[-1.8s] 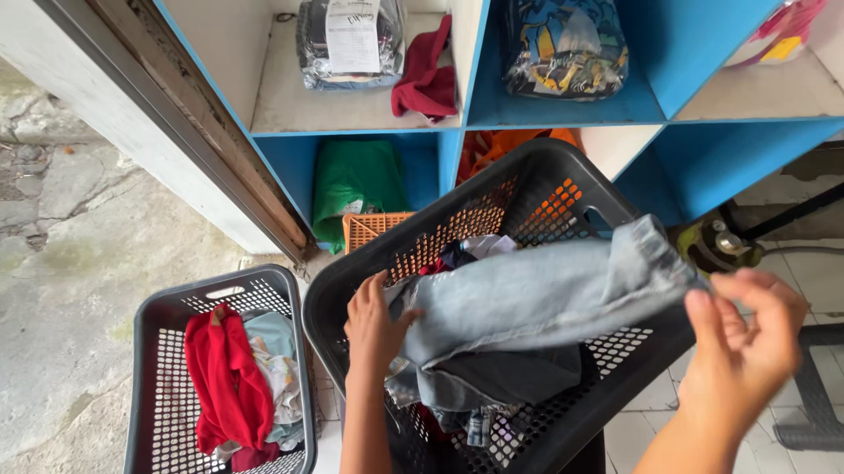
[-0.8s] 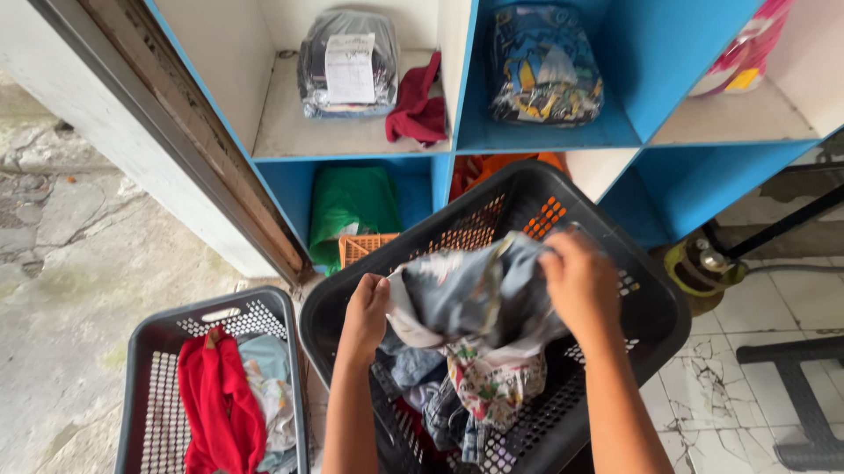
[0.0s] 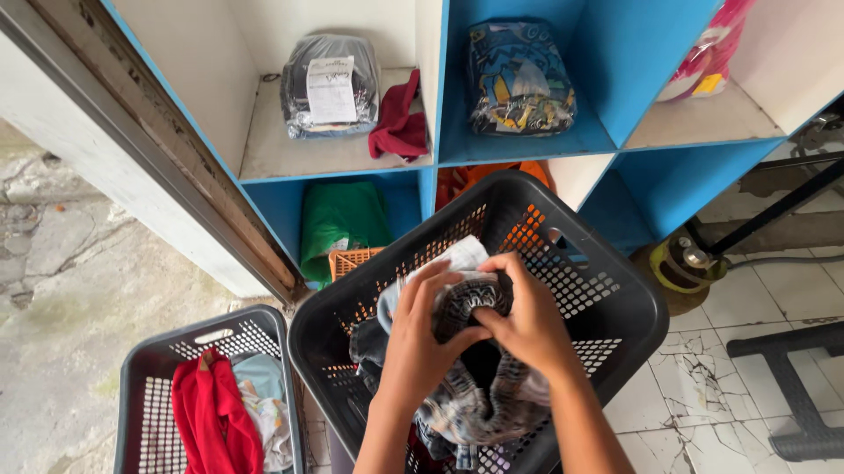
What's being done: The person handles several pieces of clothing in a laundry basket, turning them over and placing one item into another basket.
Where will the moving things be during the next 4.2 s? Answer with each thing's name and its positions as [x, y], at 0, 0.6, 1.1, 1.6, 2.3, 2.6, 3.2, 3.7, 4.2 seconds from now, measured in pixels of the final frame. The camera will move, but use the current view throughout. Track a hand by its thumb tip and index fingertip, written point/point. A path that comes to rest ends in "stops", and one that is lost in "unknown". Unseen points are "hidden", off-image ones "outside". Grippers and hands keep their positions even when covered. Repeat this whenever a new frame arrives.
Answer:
light blue denim jeans: [468, 336] [445, 337] [440, 346] [450, 316] [479, 288] [441, 280] [441, 293] [460, 313] [478, 313]
left hand: [486, 333]/[453, 272] [395, 300]/[417, 297] [382, 295]/[399, 300] [405, 277]/[378, 268] [429, 309]/[431, 321] [370, 287]/[379, 270] [421, 279]/[413, 247] [400, 287]/[398, 269] [434, 305]/[416, 285]
right hand: [474, 309]/[481, 267] [453, 286]/[447, 264] [462, 327]/[449, 293] [481, 311]/[467, 272] [515, 272]/[514, 234] [501, 282]/[497, 240] [466, 352]/[483, 267] [528, 265]/[516, 266] [554, 257]/[524, 243]

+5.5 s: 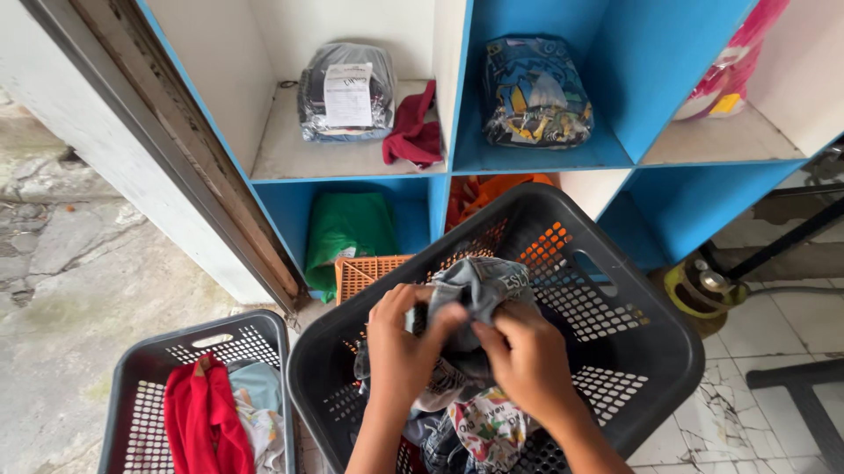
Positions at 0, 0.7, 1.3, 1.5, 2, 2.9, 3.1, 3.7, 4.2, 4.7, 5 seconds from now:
light blue denim jeans: [472, 316] [509, 308] [440, 333] [449, 332] [444, 351] [458, 360] [445, 357] [445, 347] [473, 348] [436, 341] [441, 346]
left hand: [460, 311]/[434, 295] [398, 320]/[416, 316] [356, 272]/[390, 266] [354, 266]/[385, 261] [398, 271]/[406, 272] [423, 293]/[425, 291] [398, 282]/[419, 280] [380, 278]/[386, 276] [441, 316]/[428, 307] [420, 310]/[409, 315] [431, 317]/[420, 314]
right hand: [478, 325]/[483, 326] [641, 256]/[650, 296] [473, 356]/[485, 354] [450, 423]/[469, 415] [486, 312]/[488, 299] [491, 328]/[518, 315] [461, 385]/[470, 342] [508, 324]/[515, 316] [504, 327]/[511, 311] [498, 367]/[467, 353] [461, 348]/[452, 333]

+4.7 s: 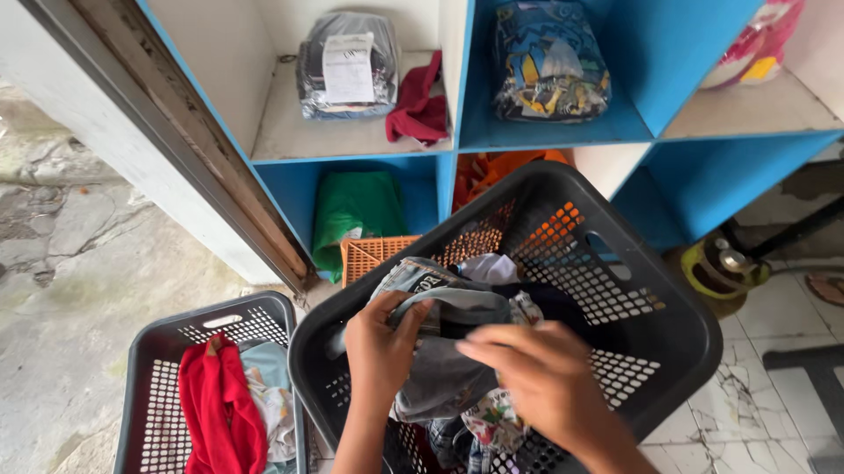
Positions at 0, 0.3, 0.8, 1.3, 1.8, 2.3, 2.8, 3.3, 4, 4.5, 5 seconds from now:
light blue denim jeans: [442, 336] [448, 340] [479, 372] [495, 330] [509, 353] [451, 352] [463, 353] [506, 348] [493, 344] [487, 341] [480, 323]
left hand: [426, 303]/[415, 308] [438, 310]/[426, 307] [435, 324]/[424, 307] [423, 317]/[398, 297] [491, 349]/[493, 329] [394, 283]/[403, 281] [433, 288]/[444, 284] [501, 364]/[412, 288] [481, 329]/[466, 319] [461, 321]/[458, 312] [356, 297]/[353, 294]
right hand: [506, 365]/[474, 350] [468, 343]/[459, 327] [510, 323]/[512, 315] [544, 285]/[545, 285] [558, 287]/[555, 289] [498, 353]/[530, 351] [476, 334]/[486, 321] [532, 286]/[553, 297] [492, 292]/[506, 301] [518, 304]/[516, 266] [545, 285]/[554, 283]

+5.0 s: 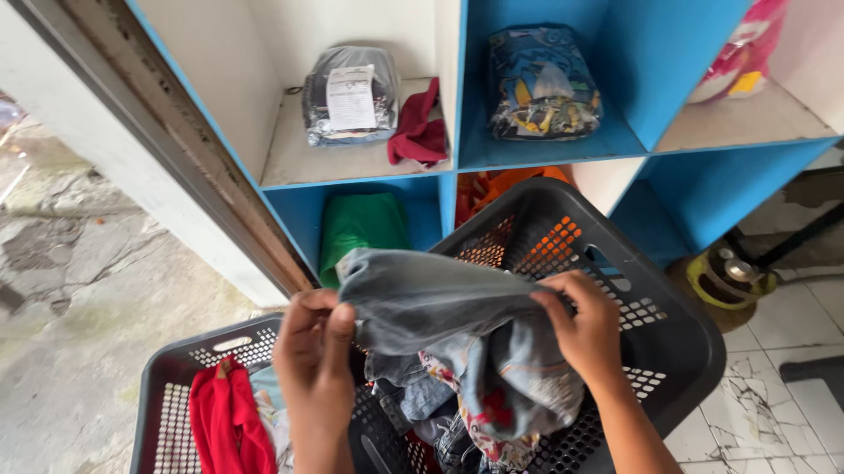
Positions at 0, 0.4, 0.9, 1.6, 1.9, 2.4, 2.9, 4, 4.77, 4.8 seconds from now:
light blue denim jeans: [468, 329] [479, 348] [470, 348] [439, 347] [420, 350] [444, 348] [484, 331] [457, 338] [453, 381] [453, 380]
left hand: [346, 308]/[344, 306] [482, 339]/[470, 336] [459, 335]/[446, 329] [334, 320]/[346, 352] [322, 332]/[357, 333] [436, 386]/[415, 325] [423, 365]/[420, 311] [426, 333]/[418, 310] [404, 319]/[407, 305] [404, 319]/[407, 306]
right hand: [531, 290]/[540, 287] [473, 370]/[484, 343] [485, 342]/[473, 341] [486, 347]/[483, 329] [459, 373]/[460, 338] [449, 352]/[456, 350] [592, 315]/[584, 329] [460, 362]/[475, 342] [460, 331]/[463, 325] [460, 327]/[462, 326]

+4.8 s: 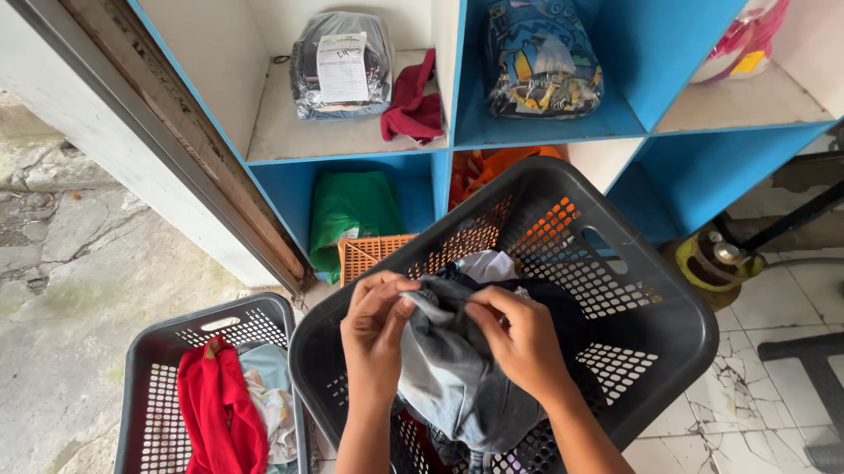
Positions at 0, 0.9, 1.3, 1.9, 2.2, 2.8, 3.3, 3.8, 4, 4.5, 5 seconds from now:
light blue denim jeans: [462, 362] [473, 354] [455, 355] [448, 344] [453, 344] [478, 329] [468, 348] [483, 345] [485, 334] [470, 364] [521, 297]
left hand: [413, 299]/[417, 286] [447, 357]/[443, 341] [388, 324]/[397, 321] [326, 328]/[342, 318] [428, 377]/[380, 325] [418, 332]/[411, 330] [434, 365]/[420, 333] [465, 391]/[444, 342] [469, 359]/[449, 345] [391, 313]/[389, 322] [463, 371]/[429, 317]
right hand: [469, 309]/[470, 307] [487, 298]/[487, 314] [488, 315]/[476, 313] [454, 301]/[468, 294] [461, 304]/[477, 298] [493, 284]/[498, 251] [497, 306]/[473, 280] [518, 290]/[509, 277] [519, 286]/[511, 273] [489, 342]/[491, 290] [606, 228]/[602, 204]

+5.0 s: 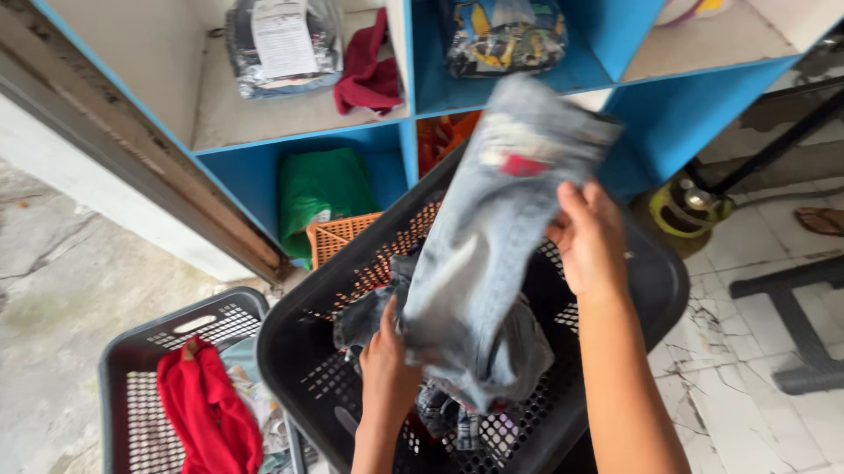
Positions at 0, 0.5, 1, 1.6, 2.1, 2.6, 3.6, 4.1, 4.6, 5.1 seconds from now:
light blue denim jeans: [485, 270] [455, 302] [476, 277] [441, 297] [433, 319] [471, 309] [429, 293] [441, 315] [444, 323] [449, 316]
left hand: [436, 349]/[397, 299] [426, 258]/[393, 234] [448, 329]/[422, 303] [409, 299]/[389, 300] [404, 294]/[378, 296] [393, 318]/[398, 335] [383, 298]/[389, 284] [411, 306]/[406, 300] [411, 303]/[430, 316] [437, 303]/[398, 304]
right hand: [563, 190]/[559, 166] [477, 299]/[481, 262] [503, 251]/[528, 200] [463, 318]/[464, 305] [463, 329]/[461, 326] [541, 244]/[535, 247] [454, 306]/[463, 308] [455, 301]/[468, 300] [473, 307]/[472, 288] [465, 295]/[470, 296]

